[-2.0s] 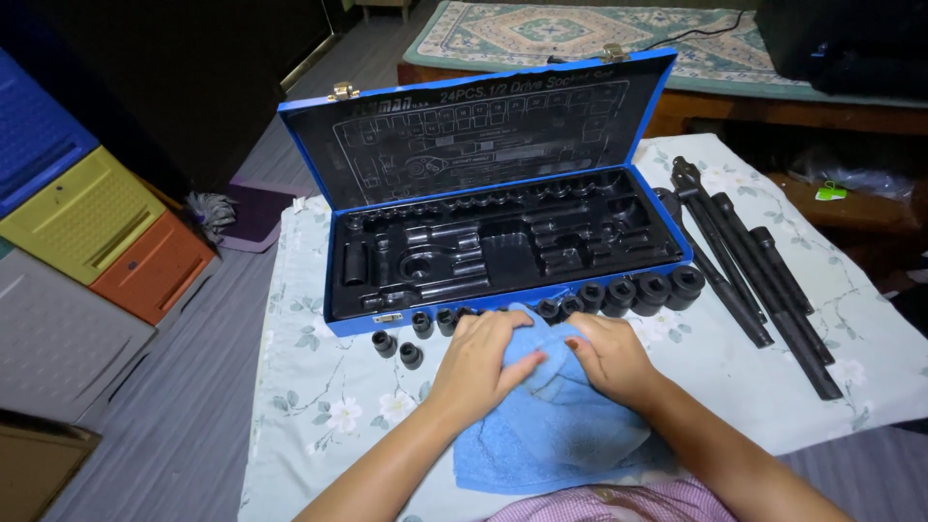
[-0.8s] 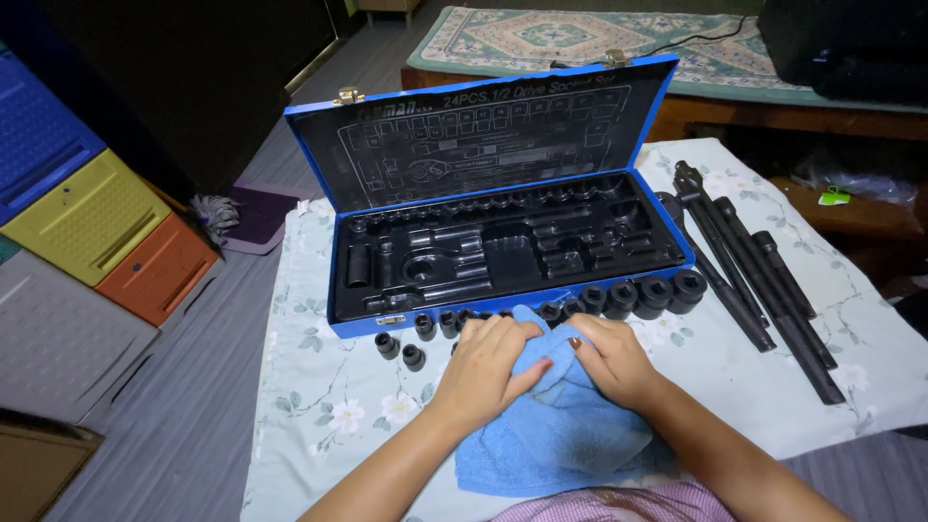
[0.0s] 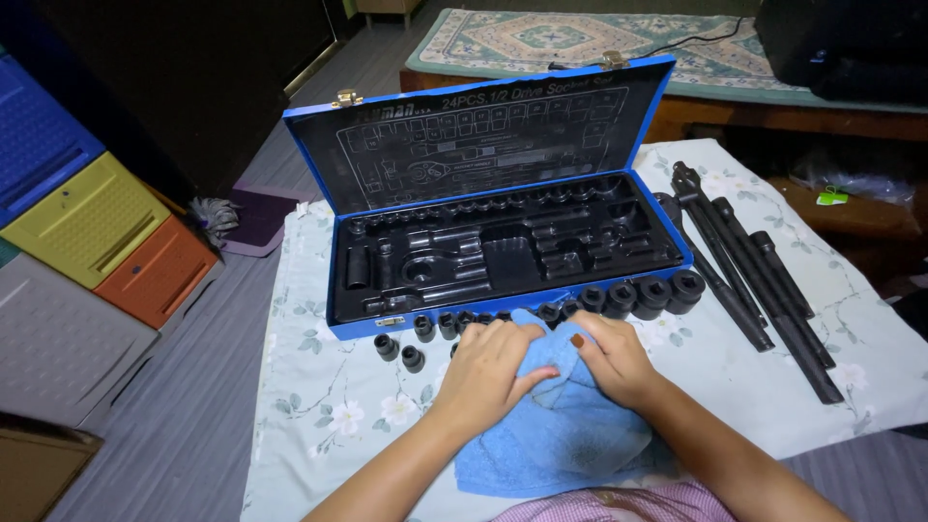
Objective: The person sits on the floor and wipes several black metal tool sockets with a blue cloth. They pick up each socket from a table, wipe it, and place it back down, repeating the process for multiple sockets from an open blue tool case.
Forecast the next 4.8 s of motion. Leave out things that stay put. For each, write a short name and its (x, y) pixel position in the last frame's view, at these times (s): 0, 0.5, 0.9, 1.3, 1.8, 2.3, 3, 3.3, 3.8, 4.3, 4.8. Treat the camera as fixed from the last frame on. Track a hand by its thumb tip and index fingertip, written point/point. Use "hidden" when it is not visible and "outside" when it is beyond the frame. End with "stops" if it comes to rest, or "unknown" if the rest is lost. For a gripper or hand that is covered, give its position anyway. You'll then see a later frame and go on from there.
right hand: (574, 335)/(562, 339) (578, 332)/(563, 336) (578, 329)/(582, 349) (575, 333)/(566, 343) (576, 332)/(560, 339) (573, 333)/(574, 350) (567, 341)/(558, 340) (567, 333)/(574, 349) (567, 336)/(551, 337) (567, 342)/(550, 336) (570, 332)/(577, 357)

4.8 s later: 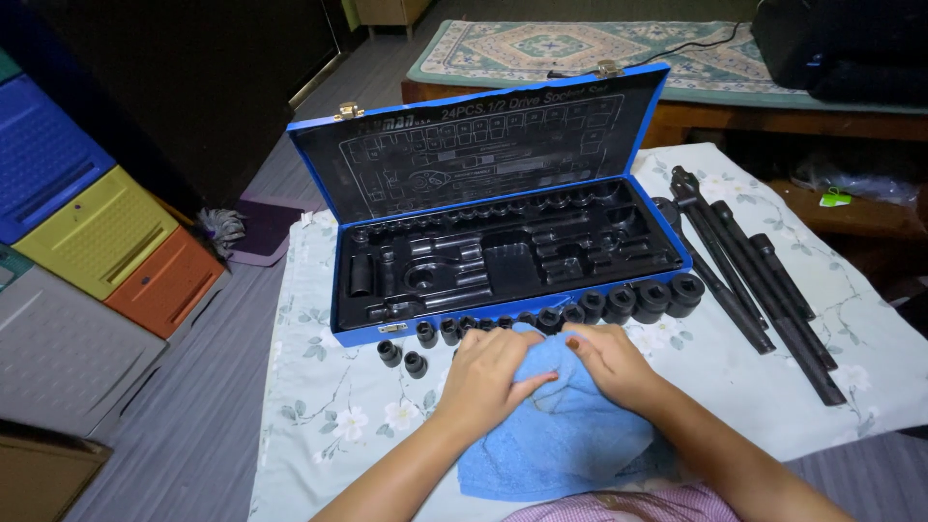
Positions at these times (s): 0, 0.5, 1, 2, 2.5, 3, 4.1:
blue cloth: (557, 428) (556, 429) (556, 427) (564, 448) (551, 450) (555, 434) (552, 392)
black universal joint socket: hidden hidden hidden (533, 366) (547, 361) (562, 356) (555, 393)
left hand: (555, 378)/(540, 343) (554, 373)/(539, 342) (558, 371)/(541, 341) (579, 445)/(545, 420) (528, 393)/(558, 373) (548, 378)/(556, 350) (572, 442)/(564, 345)
right hand: (570, 335)/(577, 360) (569, 338)/(579, 361) (569, 342)/(557, 349) (556, 365)/(527, 363) (557, 391)/(550, 374) (578, 342)/(578, 349) (551, 373)/(530, 358)

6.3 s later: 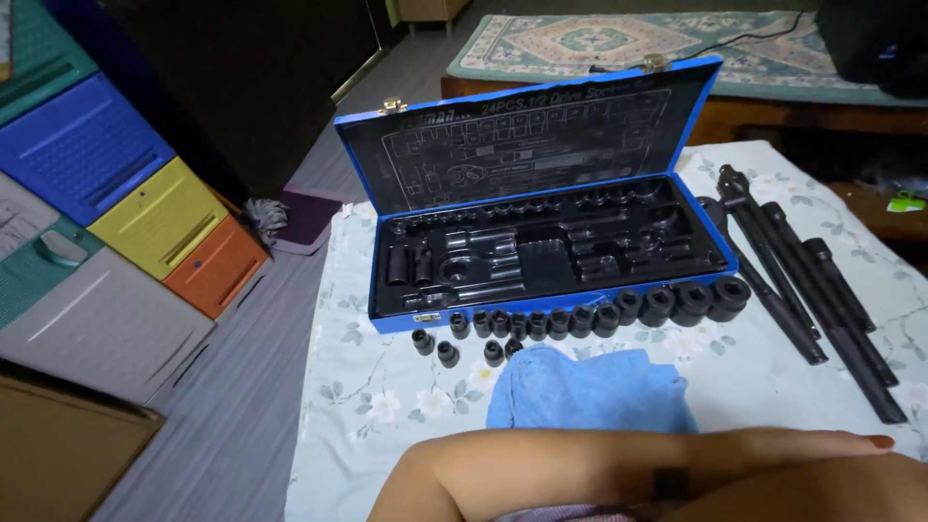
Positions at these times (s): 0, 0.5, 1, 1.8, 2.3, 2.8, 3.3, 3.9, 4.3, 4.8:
blue cloth: (587, 396) (587, 396) (587, 396) (592, 419) (584, 430) (576, 443) (587, 425) (586, 441) stops
small black socket: (423, 341) (423, 341) (423, 341) (415, 338) (590, 359) (585, 373) (634, 337) (624, 347) (616, 354) (606, 364)
left hand: (864, 447)/(888, 449) (875, 449)/(837, 470) (710, 432)/(728, 442) (425, 344)/(426, 334) (611, 381)/(593, 343) (613, 413)/(579, 357) (597, 388)/(576, 366) (617, 403)/(628, 360) (605, 394)/(617, 356) (612, 383)/(595, 359)

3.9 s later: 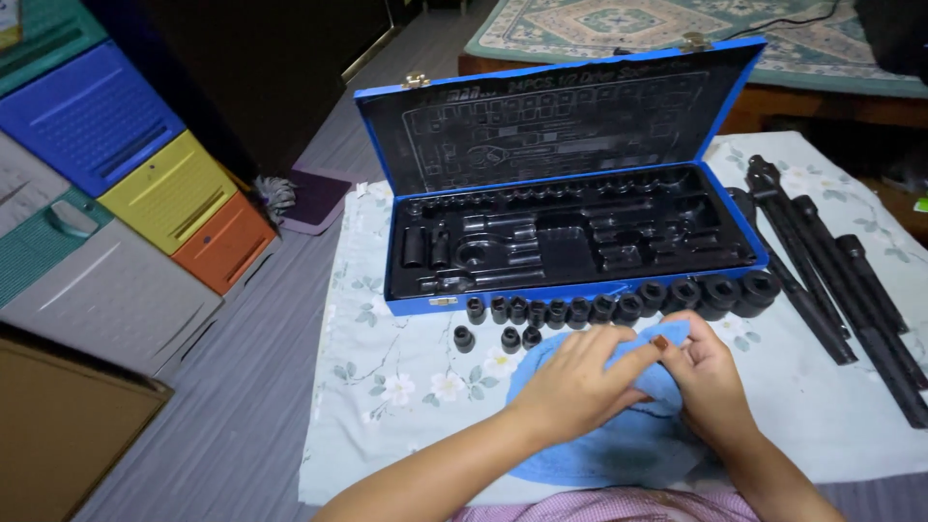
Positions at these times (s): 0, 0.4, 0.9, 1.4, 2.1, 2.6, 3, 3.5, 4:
blue cloth: (609, 432) (609, 435) (607, 438) (596, 409) (596, 408) (605, 405) (644, 399) (627, 400) (613, 423)
small black socket: (647, 338) (640, 345) (631, 355) (512, 284) (437, 317) (441, 320) stops
small black socket adapter: (532, 336) (532, 336) (532, 336) (532, 336) (532, 336) (532, 336) (555, 334) (592, 329) (613, 354)
left hand: (640, 394)/(655, 352) (629, 386)/(644, 347) (638, 374)/(621, 349) (539, 287)/(531, 261) (446, 327)/(436, 315) (478, 329)/(477, 311) (528, 341)/(537, 335) (596, 339)/(609, 323) (631, 354)/(626, 335)
right hand: (655, 339)/(659, 336) (655, 341)/(649, 341) (648, 356)/(660, 344) (634, 367)/(657, 369) (647, 354)/(661, 374) (680, 346)/(669, 354) (851, 318)/(827, 317) (709, 339)/(678, 326) (629, 390)/(627, 362)

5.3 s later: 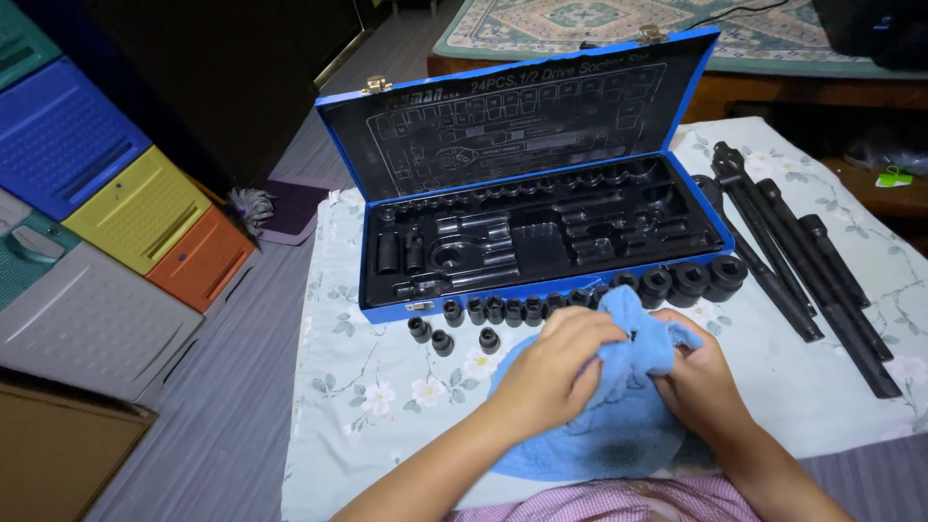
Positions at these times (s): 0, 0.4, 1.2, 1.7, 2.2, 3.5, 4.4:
blue cloth: (606, 403) (608, 405) (608, 420) (608, 420) (616, 422) (607, 424) (597, 403)
left hand: (587, 362)/(623, 340) (608, 371)/(599, 331) (602, 393)/(632, 370) (595, 392)/(638, 383) (601, 403)/(642, 395) (593, 397)/(633, 397) (568, 363)/(603, 351)
right hand: (648, 359)/(636, 334) (636, 365)/(630, 343) (638, 355)/(639, 360) (640, 354)/(645, 363) (639, 355)/(650, 368) (636, 367)/(636, 370) (605, 314)/(607, 326)

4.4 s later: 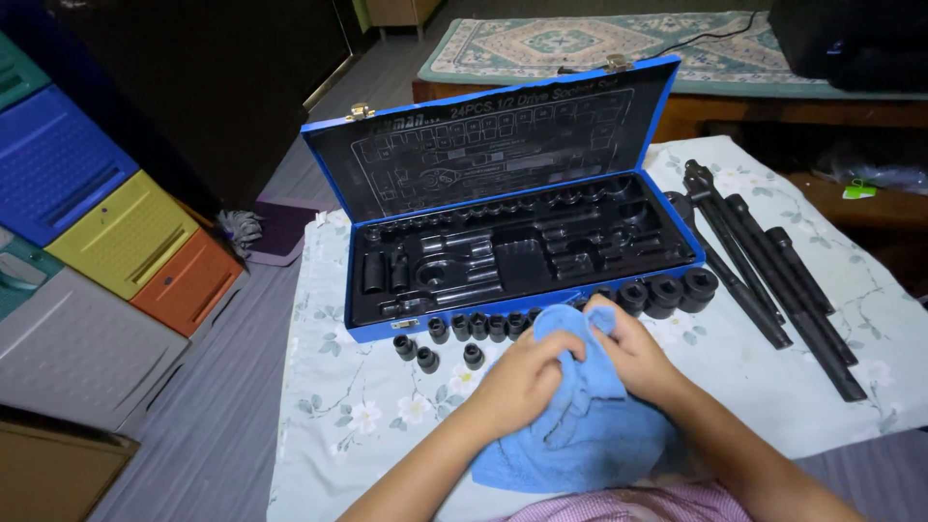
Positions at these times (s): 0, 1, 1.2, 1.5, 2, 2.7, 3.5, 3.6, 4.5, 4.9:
left hand: (551, 375)/(584, 362) (567, 377)/(603, 369) (561, 374)/(598, 367) (556, 367)/(595, 354) (552, 360)/(589, 316) (559, 371)/(587, 319) (575, 384)/(591, 326) (578, 389)/(589, 325) (579, 387)/(581, 353) (589, 376)/(573, 361)
right hand: (585, 327)/(588, 338) (598, 330)/(593, 332) (596, 332)/(591, 330) (588, 335)/(583, 335) (592, 344)/(588, 330) (589, 339)/(593, 337) (591, 337)/(578, 350) (591, 341)/(581, 343) (597, 333)/(602, 341) (596, 336)/(607, 345)

